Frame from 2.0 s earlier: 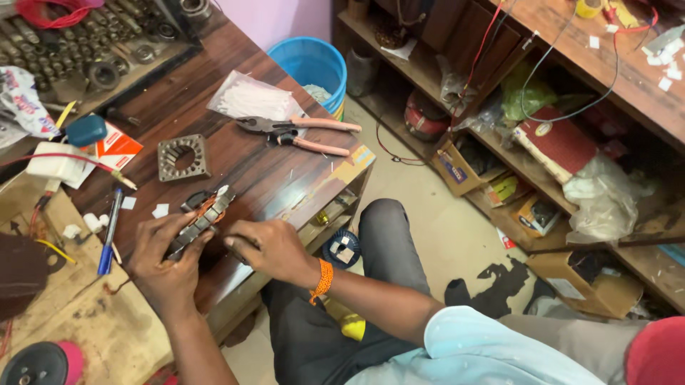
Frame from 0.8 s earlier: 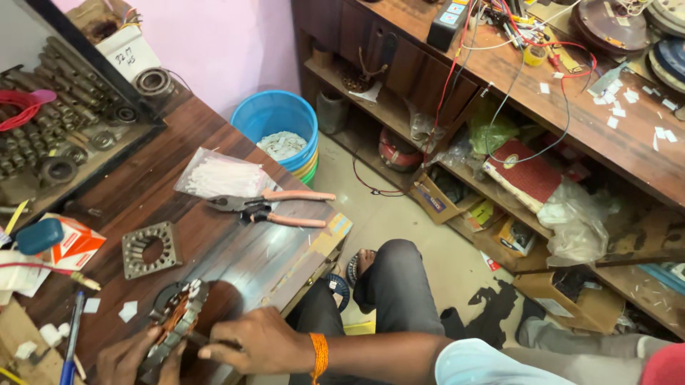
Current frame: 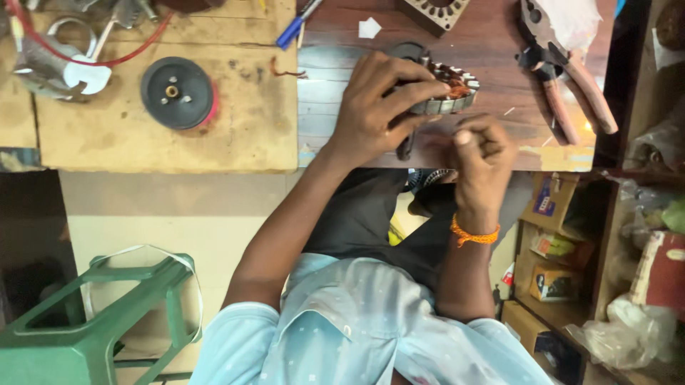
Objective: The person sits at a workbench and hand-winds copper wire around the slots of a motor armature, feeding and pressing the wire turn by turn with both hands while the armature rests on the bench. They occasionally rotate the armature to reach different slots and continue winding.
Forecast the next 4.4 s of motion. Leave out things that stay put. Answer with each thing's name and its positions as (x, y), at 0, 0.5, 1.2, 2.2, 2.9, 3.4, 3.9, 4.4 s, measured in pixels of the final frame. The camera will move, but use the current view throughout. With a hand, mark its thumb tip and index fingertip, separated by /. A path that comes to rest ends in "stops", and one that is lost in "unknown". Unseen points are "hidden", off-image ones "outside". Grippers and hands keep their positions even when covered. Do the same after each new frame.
left hand: (435, 117)/(444, 85) (436, 117)/(446, 91) (424, 93)/(432, 84) (431, 120)/(442, 88) (416, 94)/(420, 89) (443, 121)/(436, 83) (452, 113)/(433, 75) (447, 83)/(447, 69)
right hand: (459, 128)/(458, 130) (464, 73)/(472, 79) (445, 105)/(461, 105) (460, 86)/(466, 83) (437, 113)/(453, 110) (459, 121)/(463, 121) (450, 69)/(471, 68) (452, 45)/(482, 48)

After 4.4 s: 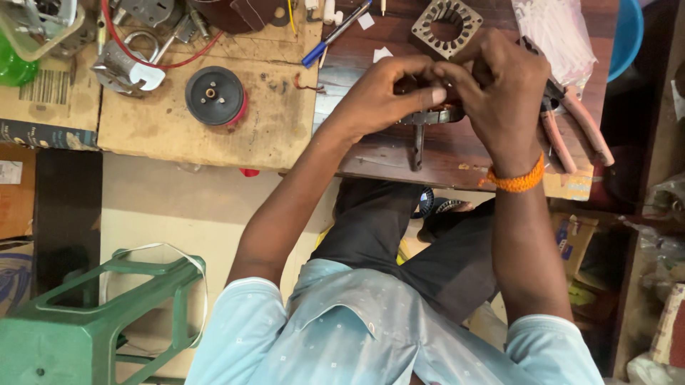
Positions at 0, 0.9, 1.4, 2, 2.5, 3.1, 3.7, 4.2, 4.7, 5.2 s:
left hand: (438, 100)/(440, 89) (436, 128)/(443, 98) (437, 118)/(432, 81) (423, 105)/(427, 102) (441, 133)/(441, 99) (427, 128)/(435, 99) (428, 105)/(430, 98) (440, 133)/(440, 98) (431, 125)/(437, 101) (447, 89)/(450, 64)
right hand: (444, 66)/(470, 70) (468, 141)/(470, 137) (453, 77)/(459, 75) (434, 122)/(449, 125) (435, 145)/(442, 145) (449, 79)/(468, 84) (442, 104)/(458, 103) (434, 145)/(440, 146) (471, 101)/(480, 104) (453, 51)/(478, 59)

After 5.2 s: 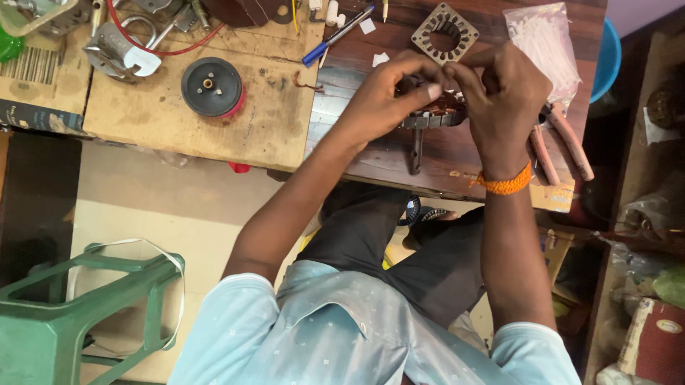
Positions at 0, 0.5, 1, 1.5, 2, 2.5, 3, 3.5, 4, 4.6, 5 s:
left hand: (442, 96)/(446, 73) (428, 110)/(431, 102) (423, 134)/(445, 99) (428, 118)/(433, 103) (430, 136)/(440, 105) (434, 132)/(436, 82) (428, 107)/(436, 96) (423, 119)/(432, 103) (429, 133)/(433, 108) (452, 94)/(454, 71) (425, 113)/(431, 105)
right hand: (449, 60)/(473, 70) (432, 134)/(440, 136) (430, 136)/(436, 136) (420, 139)/(428, 143) (465, 139)/(470, 138) (449, 85)/(461, 87) (438, 94)/(456, 101) (417, 144)/(426, 147) (478, 127)/(486, 134) (446, 68)/(467, 71) (429, 127)/(441, 128)

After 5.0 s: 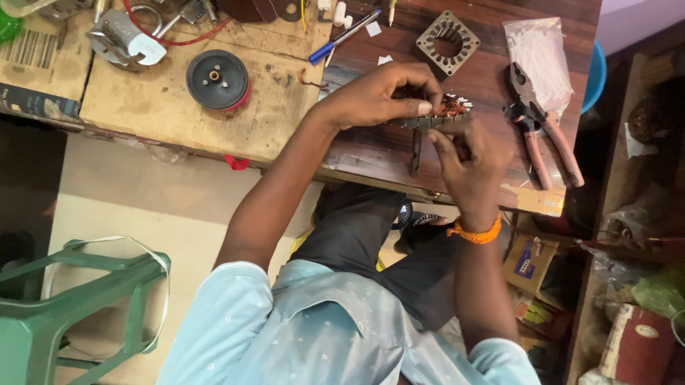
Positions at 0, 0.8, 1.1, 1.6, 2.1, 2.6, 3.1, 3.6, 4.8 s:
left hand: (428, 114)/(434, 108) (434, 133)/(438, 108) (441, 131)/(438, 91) (435, 107)/(441, 101) (439, 135)/(432, 107) (428, 137)/(426, 110) (448, 105)/(443, 75) (452, 97)/(454, 84) (422, 133)/(429, 105)
right hand: (431, 129)/(443, 130) (470, 128)/(475, 128) (454, 94)/(462, 94) (446, 97)/(462, 103) (432, 151)/(439, 155) (469, 117)/(476, 118) (454, 80)/(466, 79) (455, 82)/(472, 86) (457, 135)/(462, 132)

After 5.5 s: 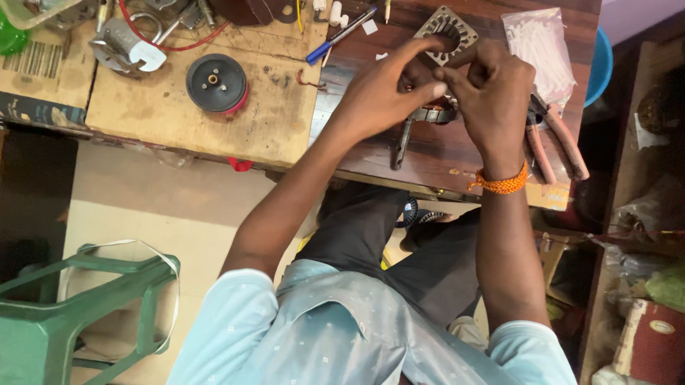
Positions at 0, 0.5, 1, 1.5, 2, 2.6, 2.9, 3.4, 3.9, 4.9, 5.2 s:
left hand: (439, 93)/(439, 57) (412, 103)/(418, 98) (427, 131)/(420, 96) (436, 118)/(424, 74) (417, 103)/(423, 96) (427, 131)/(416, 99) (426, 128)/(415, 95) (439, 103)/(429, 66) (424, 100)/(430, 97) (439, 119)/(431, 72) (451, 91)/(451, 84)
right hand: (441, 70)/(458, 67) (416, 126)/(425, 127) (451, 146)/(455, 145) (446, 78)/(455, 79) (426, 114)/(437, 116) (432, 149)/(438, 149) (449, 123)/(457, 123) (450, 71)/(454, 72) (431, 122)/(439, 120) (451, 79)/(463, 82) (456, 64)/(468, 69)

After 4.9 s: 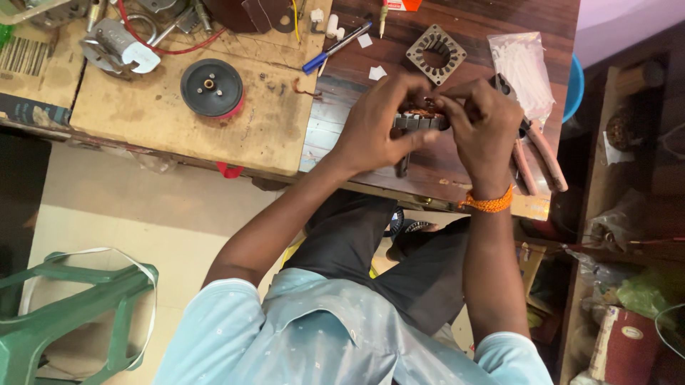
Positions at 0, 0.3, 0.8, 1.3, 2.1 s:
left hand: (431, 131)/(425, 86) (442, 104)/(442, 98) (421, 114)/(423, 110) (427, 139)/(433, 106) (431, 133)/(425, 90)
right hand: (442, 93)/(454, 97) (447, 80)/(459, 85) (428, 135)/(436, 134) (427, 153)/(433, 155) (441, 96)/(453, 96)

